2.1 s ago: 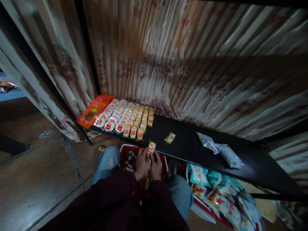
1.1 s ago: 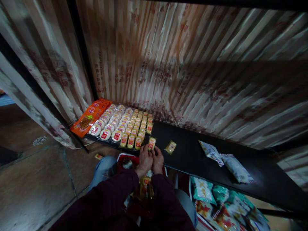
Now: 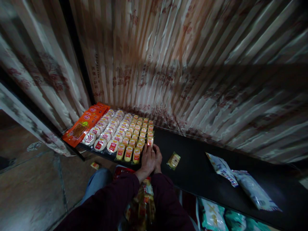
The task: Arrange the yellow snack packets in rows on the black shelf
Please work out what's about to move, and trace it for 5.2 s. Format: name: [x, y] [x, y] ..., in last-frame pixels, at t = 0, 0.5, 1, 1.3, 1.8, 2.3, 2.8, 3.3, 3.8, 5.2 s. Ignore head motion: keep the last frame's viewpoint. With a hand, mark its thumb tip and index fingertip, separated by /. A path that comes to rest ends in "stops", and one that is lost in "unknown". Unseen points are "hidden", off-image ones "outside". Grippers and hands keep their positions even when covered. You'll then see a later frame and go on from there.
yellow snack packet with red label: [150, 142] [149, 143] [149, 141] [149, 141] [150, 137] [150, 134] [150, 132] [149, 135] [148, 143] [148, 143]
left hand: [153, 152]/[153, 145] [153, 153]/[151, 146] [153, 152]/[150, 144] [153, 152]/[150, 144] [155, 148]/[156, 139] [152, 146]/[153, 138] [152, 144]/[153, 138] [149, 146]/[151, 136] [128, 165]/[130, 152] [125, 209]/[131, 199]
right hand: [152, 150]/[151, 146] [152, 149]/[151, 145] [158, 138]/[153, 135] [158, 138]/[152, 135] [160, 136]/[156, 133] [158, 132]/[154, 129] [157, 126]/[152, 124] [160, 137]/[160, 133] [140, 157]/[146, 150] [139, 206]/[136, 200]

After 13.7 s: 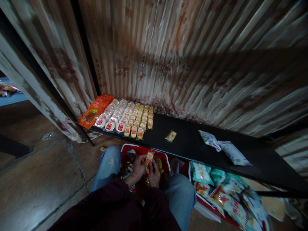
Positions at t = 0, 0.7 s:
yellow snack packet with red label: [150, 157] [154, 142]
left hand: [145, 162]/[147, 158] [150, 146]/[152, 142]
right hand: [150, 163]/[150, 160] [155, 146]/[154, 144]

